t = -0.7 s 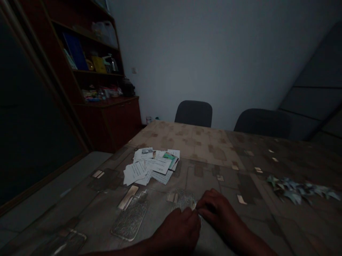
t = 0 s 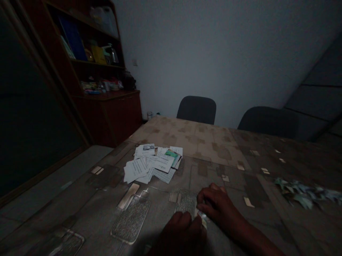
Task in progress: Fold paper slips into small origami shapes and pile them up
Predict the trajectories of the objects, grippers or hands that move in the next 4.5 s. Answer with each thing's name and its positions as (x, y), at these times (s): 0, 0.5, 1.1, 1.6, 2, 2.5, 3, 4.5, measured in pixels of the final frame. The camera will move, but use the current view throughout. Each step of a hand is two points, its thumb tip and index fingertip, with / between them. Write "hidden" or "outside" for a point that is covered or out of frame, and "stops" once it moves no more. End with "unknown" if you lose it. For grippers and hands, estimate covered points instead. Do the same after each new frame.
small folded paper slip: (202, 218) (203, 219) (203, 214) (203, 214) (199, 211) (201, 217) (199, 217) (198, 205)
left hand: (203, 235)/(202, 232) (202, 238)/(203, 231) (200, 231)/(201, 227) (197, 230)/(201, 228) (198, 229)/(202, 224) (193, 229)/(201, 226) (195, 229)/(204, 226) (195, 208)/(193, 215)
right hand: (198, 206)/(200, 209) (199, 204)/(200, 206) (203, 207)/(198, 202) (201, 203)/(199, 203) (200, 202)/(198, 202) (211, 214)/(205, 208) (207, 214)/(201, 206) (200, 206)/(205, 213)

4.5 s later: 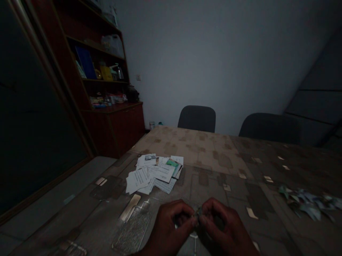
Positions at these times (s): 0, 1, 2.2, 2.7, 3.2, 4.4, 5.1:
left hand: (195, 219)/(194, 226) (193, 216)/(195, 218) (196, 206)/(195, 215) (195, 209)/(196, 216) (200, 217)/(196, 216) (198, 212)/(192, 214) (196, 209)/(190, 213)
right hand: (200, 217)/(205, 225) (199, 222)/(201, 220) (206, 209)/(202, 213) (201, 225)/(199, 218) (203, 215)/(200, 215) (203, 218)/(200, 218) (203, 222)/(200, 224)

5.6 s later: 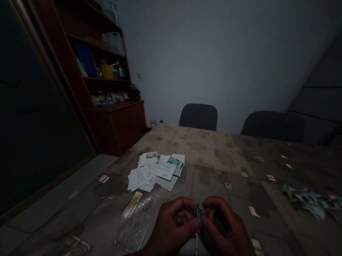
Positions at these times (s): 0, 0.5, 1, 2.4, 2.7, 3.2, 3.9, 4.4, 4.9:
small folded paper slip: (199, 212) (198, 216) (196, 216) (202, 229) (203, 228) (201, 229) (200, 232) (200, 228) (200, 232)
left hand: (201, 220)/(197, 214) (196, 218)/(195, 220) (194, 206)/(192, 211) (195, 231)/(201, 217) (196, 223)/(203, 212) (198, 235)/(197, 238) (198, 249)/(199, 249) (201, 250)/(199, 247) (199, 255)/(194, 245)
right hand: (205, 217)/(204, 210) (203, 216)/(202, 220) (200, 214)/(200, 220) (214, 198)/(215, 206) (216, 204)/(216, 209) (204, 220)/(201, 224) (200, 217)/(199, 220) (198, 211)/(200, 217) (198, 214)/(199, 214)

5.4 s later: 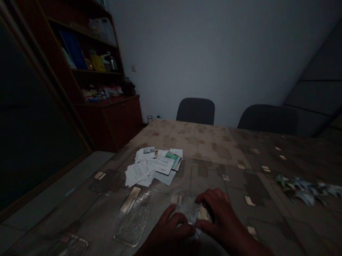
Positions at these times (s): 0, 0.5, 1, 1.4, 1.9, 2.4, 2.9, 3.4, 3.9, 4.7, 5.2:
small folded paper slip: (200, 221) (200, 220) (197, 224) (198, 229) (198, 229) (199, 228) (201, 228) (199, 227) (198, 224) (197, 222) (200, 228)
left hand: (196, 247)/(194, 238) (195, 246)/(190, 234) (192, 240)/(195, 231) (197, 237)/(194, 228) (194, 241)/(196, 243) (195, 229)/(199, 231) (199, 224)/(194, 231) (193, 223)/(194, 225) (193, 227)/(193, 223) (193, 224)/(193, 216) (197, 229)/(197, 229)
right hand: (199, 225)/(197, 206) (199, 222)/(196, 205) (203, 216)/(201, 223) (209, 233)/(199, 223) (204, 230)/(199, 223) (203, 239)/(197, 222) (214, 229)/(200, 222) (204, 222)/(204, 226) (205, 220)/(203, 224) (206, 219)/(203, 221) (208, 219)/(205, 219)

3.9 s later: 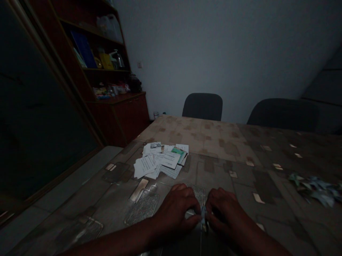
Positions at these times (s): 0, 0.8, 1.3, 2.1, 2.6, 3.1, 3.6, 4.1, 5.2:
small folded paper slip: (203, 217) (202, 215) (205, 220) (204, 219) (203, 204) (206, 196) (206, 194) (207, 197) (207, 194)
left hand: (198, 218)/(198, 216) (198, 216)/(199, 209) (202, 221)/(202, 221) (202, 219)/(202, 218) (197, 207)/(198, 211) (202, 199)/(201, 203) (203, 200)/(201, 200) (203, 200)/(204, 204) (206, 197)/(202, 200)
right hand: (210, 213)/(209, 217) (212, 213)/(209, 214) (213, 213)/(211, 213) (205, 215)/(206, 218) (207, 203)/(207, 213) (212, 198)/(213, 206) (209, 197)/(213, 205) (209, 199)/(211, 204) (208, 193)/(209, 197)

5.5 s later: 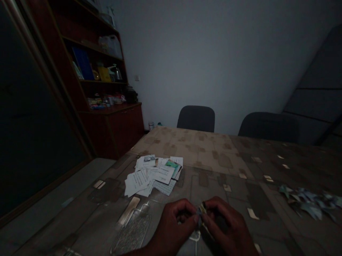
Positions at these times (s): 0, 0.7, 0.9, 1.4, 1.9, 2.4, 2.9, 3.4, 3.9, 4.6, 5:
small folded paper slip: (201, 214) (199, 218) (200, 218) (200, 218) (200, 219) (199, 219) (200, 219) (201, 223) (200, 225) (202, 227) (202, 227)
left hand: (198, 219)/(196, 222) (200, 216)/(195, 221) (202, 212)/(196, 221) (196, 214)/(196, 222) (198, 219)/(199, 228) (198, 220)/(198, 228) (198, 220)/(198, 225) (197, 219)/(197, 228) (195, 221)/(197, 228) (204, 220)/(195, 224) (201, 219)/(197, 225)
right hand: (203, 213)/(203, 217) (205, 221)/(199, 218) (207, 222)/(199, 219) (209, 215)/(205, 212) (205, 218)/(205, 224) (204, 218)/(204, 224) (207, 217)/(205, 223) (203, 220)/(204, 225) (204, 220)/(204, 227) (199, 214)/(206, 225) (201, 213)/(206, 225)

